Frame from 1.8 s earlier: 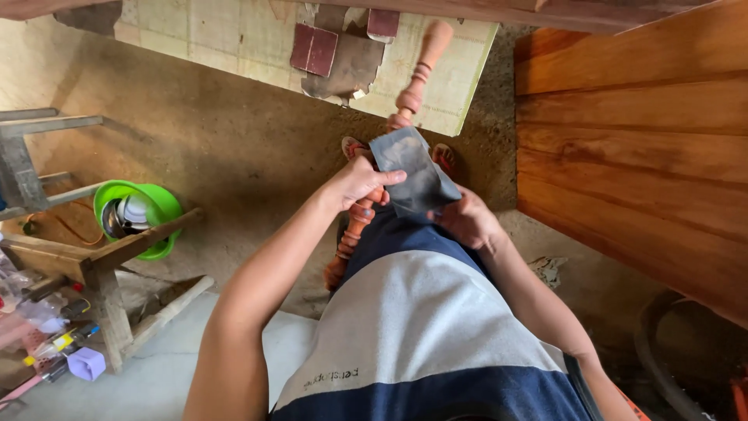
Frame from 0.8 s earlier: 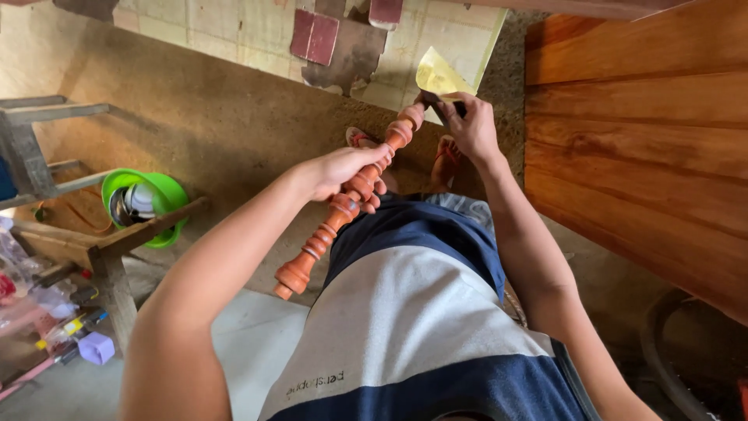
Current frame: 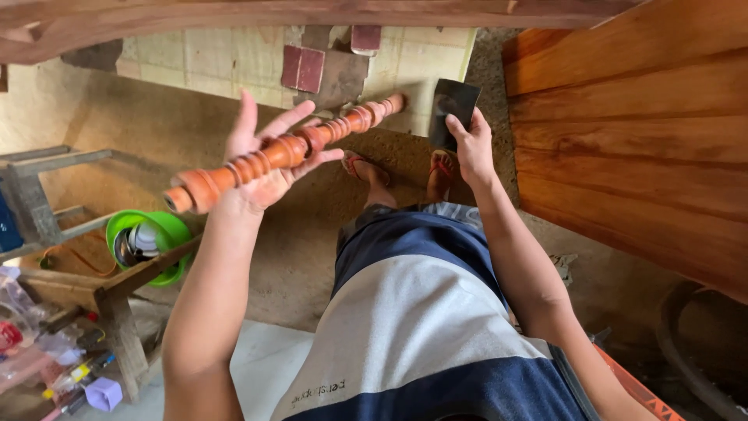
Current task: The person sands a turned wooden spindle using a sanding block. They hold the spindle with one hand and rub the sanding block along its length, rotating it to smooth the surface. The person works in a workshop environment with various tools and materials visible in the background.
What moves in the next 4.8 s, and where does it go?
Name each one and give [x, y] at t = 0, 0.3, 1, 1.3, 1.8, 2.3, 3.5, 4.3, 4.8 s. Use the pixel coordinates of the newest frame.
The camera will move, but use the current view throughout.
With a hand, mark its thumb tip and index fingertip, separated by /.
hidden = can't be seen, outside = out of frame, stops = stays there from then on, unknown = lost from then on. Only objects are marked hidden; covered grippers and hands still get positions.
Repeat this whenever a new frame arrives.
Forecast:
turned orange wooden spindle: [306, 141] [301, 89] [328, 115] [328, 127] [332, 130] [312, 138] [311, 137] [322, 155] [312, 141]
folded dark sandpaper with yellow backing: [453, 111] [476, 99] [443, 93] [452, 79] [444, 79] [431, 111] [427, 132] [397, 92] [459, 123]
left hand: [245, 94]/[308, 102] [235, 79]/[300, 59] [347, 105]/[343, 101] [353, 113]/[345, 108] [354, 118]/[349, 115] [331, 125]/[325, 125] [336, 131]/[316, 120] [357, 160]/[343, 137] [344, 144]/[319, 120]
right hand: [446, 112]/[448, 110] [474, 125]/[479, 115] [448, 117]/[446, 96] [432, 117]/[429, 88] [438, 103]/[463, 67] [422, 115]/[434, 107] [417, 138]/[423, 133] [378, 104]/[398, 106] [440, 127]/[455, 125]

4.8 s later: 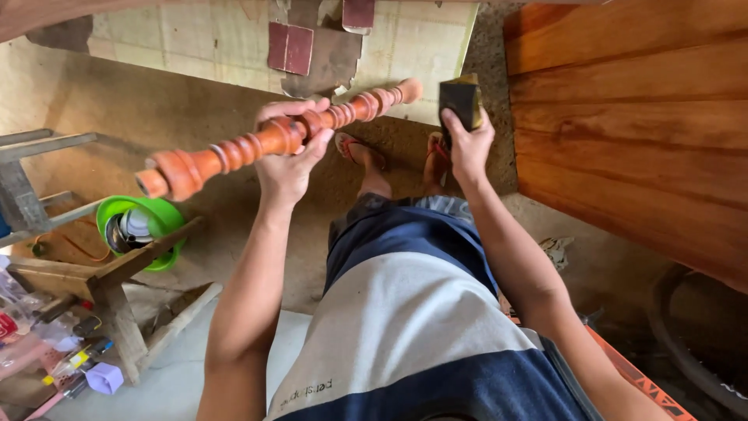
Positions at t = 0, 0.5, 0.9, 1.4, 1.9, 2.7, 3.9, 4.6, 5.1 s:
turned orange wooden spindle: [299, 129] [282, 127] [283, 130] [320, 151] [308, 143] [287, 135] [342, 163] [317, 129] [318, 127]
folded dark sandpaper with yellow backing: [459, 105] [422, 104] [417, 105] [427, 94] [415, 70] [402, 105] [416, 81] [442, 92] [431, 92]
left hand: [335, 131]/[306, 105] [302, 122]/[276, 117] [308, 119]/[277, 108] [357, 151]/[325, 128] [336, 136]/[305, 131] [301, 115]/[277, 117] [373, 165]/[345, 149] [329, 138]/[302, 119] [335, 136]/[303, 117]
right hand: [439, 109]/[455, 107] [408, 111]/[417, 104] [402, 116]/[416, 110] [410, 95]/[423, 98] [401, 82]/[407, 74] [393, 111]/[406, 120] [407, 96]/[420, 91] [433, 100]/[460, 79] [405, 113]/[438, 108]

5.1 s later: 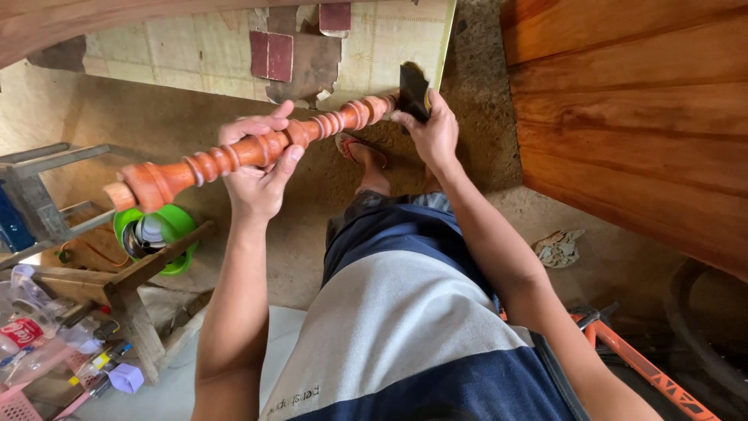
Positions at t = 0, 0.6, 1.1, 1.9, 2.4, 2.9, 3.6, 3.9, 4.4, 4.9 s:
turned orange wooden spindle: [283, 139] [294, 149] [289, 140] [319, 113] [280, 141] hidden hidden hidden hidden hidden
folded dark sandpaper with yellow backing: [413, 92] [402, 102] [404, 127] [424, 147] [507, 172] [616, 187] [653, 209] [652, 198] [706, 188] outside
left hand: [301, 147]/[267, 130] [318, 158]/[287, 141] [314, 146]/[282, 130] [346, 110]/[322, 91] [250, 168]/[293, 119] unknown
right hand: [388, 115]/[421, 108] [398, 109]/[408, 105] [398, 139]/[409, 124] [412, 150]/[428, 141] [511, 179]/[516, 188] [613, 195]/[612, 181] [643, 217]/[644, 212] [647, 210]/[663, 214] [728, 220]/[720, 212] outside

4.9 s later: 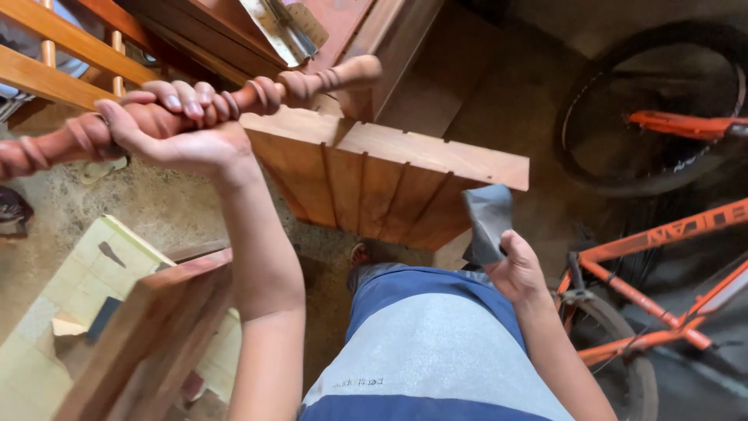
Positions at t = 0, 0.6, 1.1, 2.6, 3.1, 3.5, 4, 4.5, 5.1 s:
turned orange wooden spindle: [164, 119] [284, 57] hidden outside outside [359, 44] outside outside outside
folded dark sandpaper with yellow backing: [487, 222] [711, 108] [612, 3] outside outside outside outside outside outside
left hand: [102, 108]/[172, 110] [285, 45]/[223, 78] unknown
right hand: [506, 231]/[497, 235] [725, 112]/[700, 105] outside/[607, 2] outside outside outside/[411, 6] outside [432, 3]/[427, 3] outside

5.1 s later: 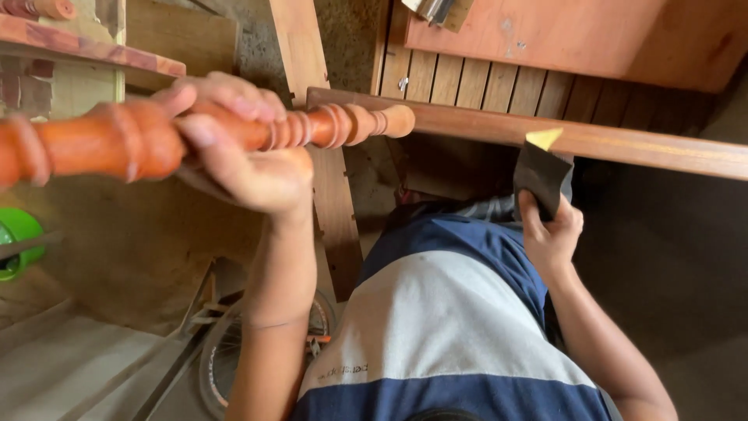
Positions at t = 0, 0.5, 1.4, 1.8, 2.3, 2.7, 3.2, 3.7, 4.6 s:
turned orange wooden spindle: [222, 133] [248, 147] [299, 165] [280, 176] [258, 172] [217, 200] [238, 176] [244, 180] [226, 148]
folded dark sandpaper with yellow backing: [542, 173] [490, 132] [396, 72] [421, 66] [392, 82] [552, 68] [360, 84] [357, 88] [374, 93]
left hand: [200, 124]/[195, 98] [240, 155]/[243, 120] [301, 177]/[293, 145] [281, 177]/[274, 150] [252, 177]/[257, 147] [183, 205]/[218, 172] [201, 188]/[239, 174] [223, 194]/[255, 177] [236, 161]/[194, 115]
right hand: [525, 192]/[536, 220] [476, 159]/[489, 183] [395, 134]/[386, 108] [415, 112]/[421, 124] [389, 123]/[391, 134] [521, 87]/[511, 108] [366, 125]/[367, 139] [367, 126]/[377, 149] [372, 129]/[382, 143]

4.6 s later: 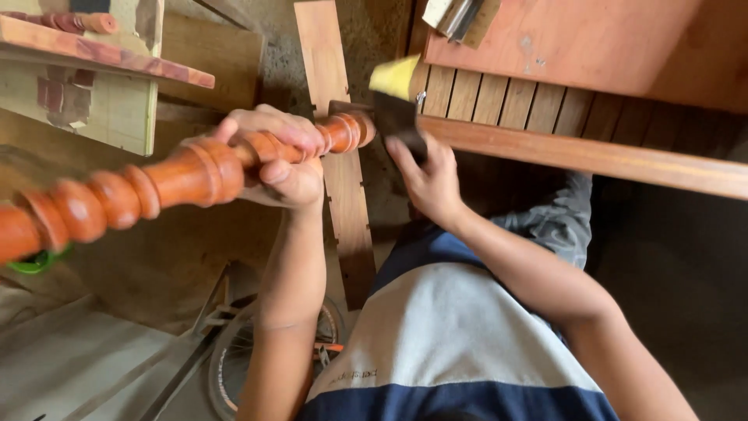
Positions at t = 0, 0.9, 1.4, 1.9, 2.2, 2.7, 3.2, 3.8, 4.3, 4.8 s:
turned orange wooden spindle: [259, 154] [252, 169] [241, 176] [243, 177] [243, 188] [243, 191] [243, 196] [237, 190] [243, 191] [260, 186]
folded dark sandpaper with yellow backing: [397, 103] [382, 79] [393, 122] [414, 137] [440, 57] [430, 86] [395, 111] [371, 114] [441, 111] [427, 43]
left hand: [269, 167]/[232, 122] [225, 154]/[234, 146] [210, 153]/[235, 151] [218, 163]/[227, 153] [212, 175]/[224, 165] [224, 178]/[228, 168] [219, 186]/[222, 172] [212, 183]/[218, 167] [224, 174]/[225, 159] [247, 179]/[242, 162]
right hand: [394, 138]/[403, 151] [381, 124]/[382, 140] [388, 155]/[382, 159] [420, 135]/[418, 151] [462, 98]/[454, 81] [443, 97]/[439, 97] [398, 129]/[404, 137] [366, 134]/[384, 153] [444, 133]/[437, 118] [427, 129]/[426, 92]

